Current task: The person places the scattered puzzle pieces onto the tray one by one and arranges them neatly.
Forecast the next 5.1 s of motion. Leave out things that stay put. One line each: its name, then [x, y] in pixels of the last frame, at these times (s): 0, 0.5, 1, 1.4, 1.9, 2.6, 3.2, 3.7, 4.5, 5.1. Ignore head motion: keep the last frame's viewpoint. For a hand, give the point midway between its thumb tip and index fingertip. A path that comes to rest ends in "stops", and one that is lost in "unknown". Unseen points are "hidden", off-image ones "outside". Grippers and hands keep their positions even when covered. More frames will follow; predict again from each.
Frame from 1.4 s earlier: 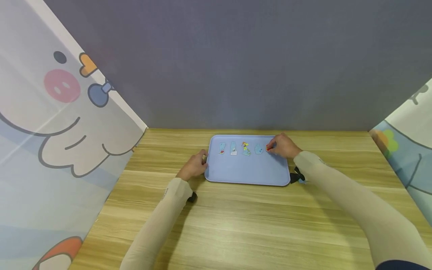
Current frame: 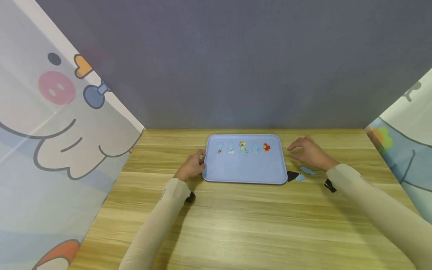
long narrow light blue puzzle piece: [308, 171] [305, 170] [306, 170] [308, 168] [309, 171] [312, 172] [312, 172] [308, 167] [280, 158] [258, 156]
right hand: [293, 154] [307, 171] [307, 174] [309, 170] [311, 174] [314, 174] [315, 174] [311, 170] [284, 160] [260, 159]

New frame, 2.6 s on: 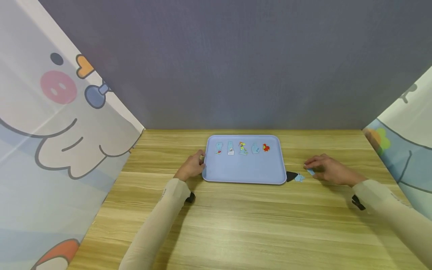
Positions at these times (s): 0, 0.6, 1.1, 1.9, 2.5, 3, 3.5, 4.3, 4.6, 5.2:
long narrow light blue puzzle piece: [311, 172] [311, 172] [306, 167] [280, 158] [257, 156] [231, 163] [221, 165] stops
right hand: [313, 174] [314, 174] [310, 170] [284, 160] [260, 159] [231, 167] [220, 170] [233, 161] [247, 156] [279, 160]

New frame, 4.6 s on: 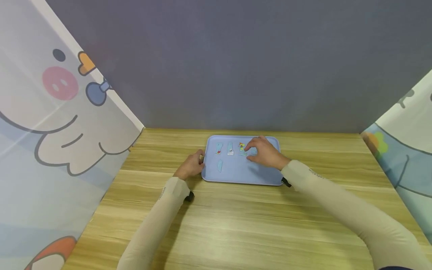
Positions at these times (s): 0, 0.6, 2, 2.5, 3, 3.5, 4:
triangular blue puzzle piece with black back: [290, 177] [290, 177] [295, 170] [282, 163] [261, 164] [242, 160] [234, 163]
right hand: [247, 157] [278, 161] [297, 175] [286, 167] [264, 168] [244, 163] [236, 163]

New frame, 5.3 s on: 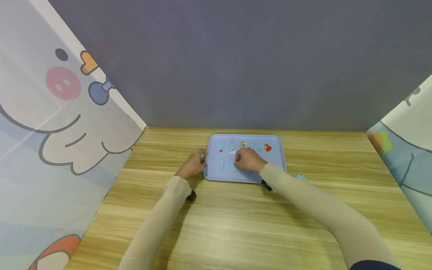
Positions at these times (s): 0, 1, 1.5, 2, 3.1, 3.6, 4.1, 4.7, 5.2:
small light blue puzzle piece: [301, 177] [301, 177] [301, 177] [302, 178] hidden [306, 176] [305, 176] [295, 164] [262, 162]
right hand: [236, 166] [274, 155] [297, 166] [301, 181] [305, 178] [309, 181] [307, 179] [298, 168] [263, 165]

